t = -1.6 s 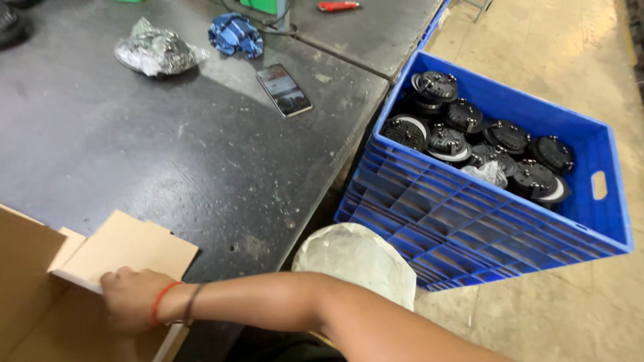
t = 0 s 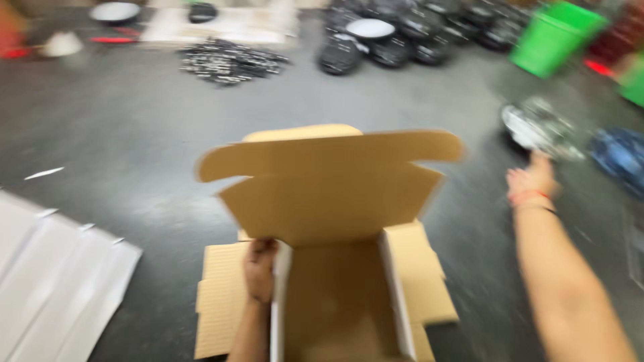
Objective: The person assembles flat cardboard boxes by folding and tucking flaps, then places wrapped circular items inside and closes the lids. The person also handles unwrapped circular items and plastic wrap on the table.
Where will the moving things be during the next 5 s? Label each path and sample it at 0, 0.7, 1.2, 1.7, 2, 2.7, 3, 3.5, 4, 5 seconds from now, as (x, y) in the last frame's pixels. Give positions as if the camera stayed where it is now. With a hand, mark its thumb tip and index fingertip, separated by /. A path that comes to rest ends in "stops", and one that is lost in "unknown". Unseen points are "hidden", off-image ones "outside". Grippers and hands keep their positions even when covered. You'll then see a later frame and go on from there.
white cardboard box with brown interior: (332, 271) (298, 183) (356, 262) (354, 267) (356, 261) (358, 300) (358, 303) (364, 296) (362, 239) (360, 225)
plastic-wrapped round black light: (545, 129) (554, 201) (562, 265) (346, 290) (346, 290) hidden hidden hidden hidden hidden
left hand: (274, 246)/(275, 237) (303, 213)/(302, 209) (296, 226)/(298, 219) (247, 208)/(240, 197) (293, 183)/(293, 174) (361, 341)/(332, 281) outside/(281, 354) (275, 294)/(259, 342) (280, 213)/(264, 243) (271, 213)/(263, 239)

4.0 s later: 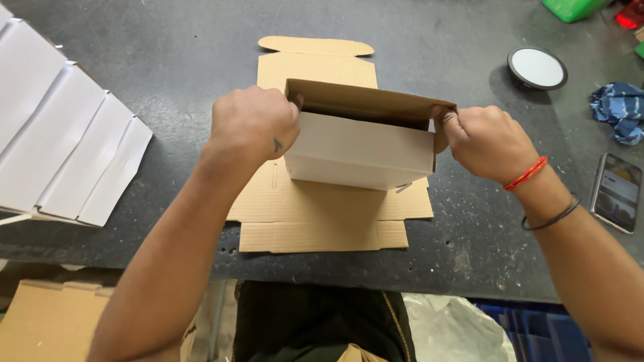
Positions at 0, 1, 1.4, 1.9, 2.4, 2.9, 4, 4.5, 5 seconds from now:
white cardboard box with brown interior: (362, 141) (362, 132) (361, 134) (355, 141) (354, 145) (353, 155) hidden hidden hidden
left hand: (293, 100)/(275, 131) (283, 106)/(273, 131) (275, 113)/(271, 127) (333, 154)/(306, 97) (329, 157)/(301, 107) (313, 165)/(296, 142) unknown
right hand: (450, 115)/(462, 138) (444, 89)/(448, 117) (441, 119)/(450, 135) (426, 115)/(436, 126) (394, 161)/(426, 106) (395, 164)/(420, 147) (428, 162)/(415, 174) (430, 166)/(419, 178) (433, 196)/(445, 194)

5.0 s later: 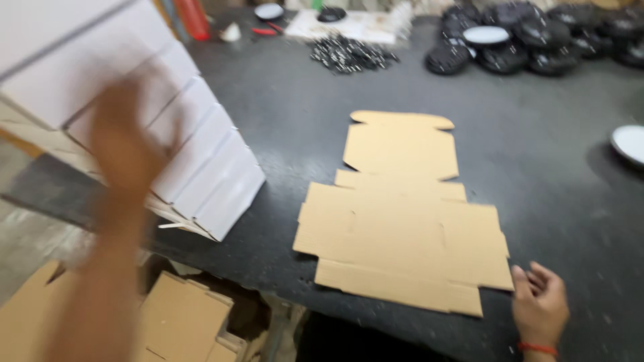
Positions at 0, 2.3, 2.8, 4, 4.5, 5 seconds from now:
clear plastic bag: hidden hidden outside (430, 278) (429, 276) (424, 267)
right hand: (518, 269)/(533, 269) outside outside (383, 250)/(399, 217) (437, 306)/(462, 276) outside

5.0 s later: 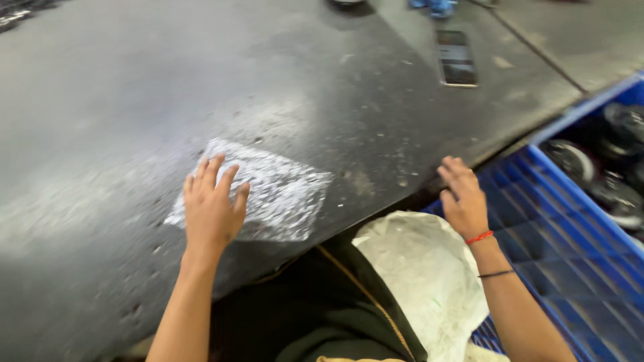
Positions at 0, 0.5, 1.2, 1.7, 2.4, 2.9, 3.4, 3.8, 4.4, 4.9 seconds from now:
clear plastic bag: (257, 193) (218, 165) (228, 152) (226, 152) (223, 150) (229, 197) (283, 187) (238, 151) (222, 156) (266, 210)
round black light with white face: (347, 3) (347, 3) (347, 3) outside (351, 176) (321, 233) (302, 225) (250, 169) (224, 146) (258, 198)
left hand: (254, 187)/(237, 164) (271, 175)/(260, 154) (253, 185)/(252, 181) unknown
right hand: (447, 192)/(442, 168) (501, 188)/(496, 178) (329, 31)/(357, 25) outside/(352, 7) (373, 173)/(369, 160) (343, 256)/(325, 245) (327, 242)/(307, 238) (270, 214)/(258, 187) (241, 177)/(227, 146) (318, 287)/(310, 270)

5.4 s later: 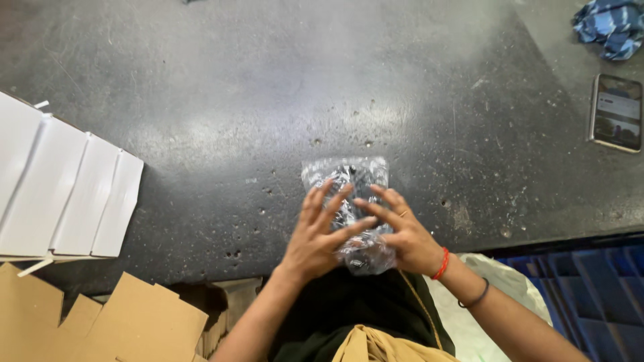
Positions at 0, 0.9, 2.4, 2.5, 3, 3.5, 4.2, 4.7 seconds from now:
clear plastic bag: (349, 209) (361, 216) hidden hidden hidden hidden hidden hidden
round black light with white face: (349, 204) (361, 213) hidden hidden hidden hidden hidden hidden
round black ribbed light: outside outside outside outside outside outside (538, 201) (528, 194)
left hand: (360, 243)/(371, 218) (358, 217)/(366, 189) unknown
right hand: (368, 249)/(367, 242) (368, 223)/(377, 205) outside outside outside outside outside outside

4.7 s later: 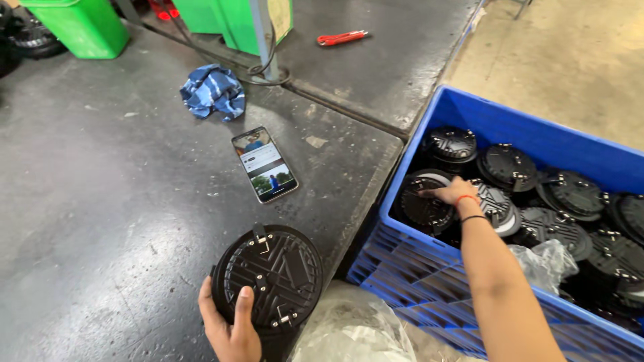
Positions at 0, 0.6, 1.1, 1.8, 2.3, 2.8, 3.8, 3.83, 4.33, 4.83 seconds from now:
round black ribbed light: (269, 279) (234, 261) (54, 289) (47, 285) stops
round black ribbed light: (428, 198) (463, 180) (167, 216) (131, 233) stops
round black ribbed light: (493, 206) (493, 206) (493, 206) (493, 206) (493, 206) (493, 206) (482, 205) (482, 205) (480, 204) (477, 195)
crumpled plastic wrap: (543, 264) (543, 264) (543, 264) (543, 264) (543, 264) (518, 263) (545, 275) stops
left hand: (244, 290)/(215, 275) (206, 271)/(181, 265) (21, 292)/(0, 317) (43, 335)/(43, 335) (314, 315)/(302, 283) (320, 301)/(329, 263) (325, 302)/(331, 266) (325, 302)/(332, 266) (326, 301)/(333, 268) (324, 290)/(310, 260)
right hand: (420, 193)/(455, 182) (473, 175)/(478, 169) (187, 186)/(212, 178) (194, 216)/(217, 199) (424, 209)/(440, 199) (531, 287)/(539, 283) (500, 197)/(514, 217) (500, 197)/(507, 220) (483, 200)/(511, 232) (493, 198)/(491, 194)

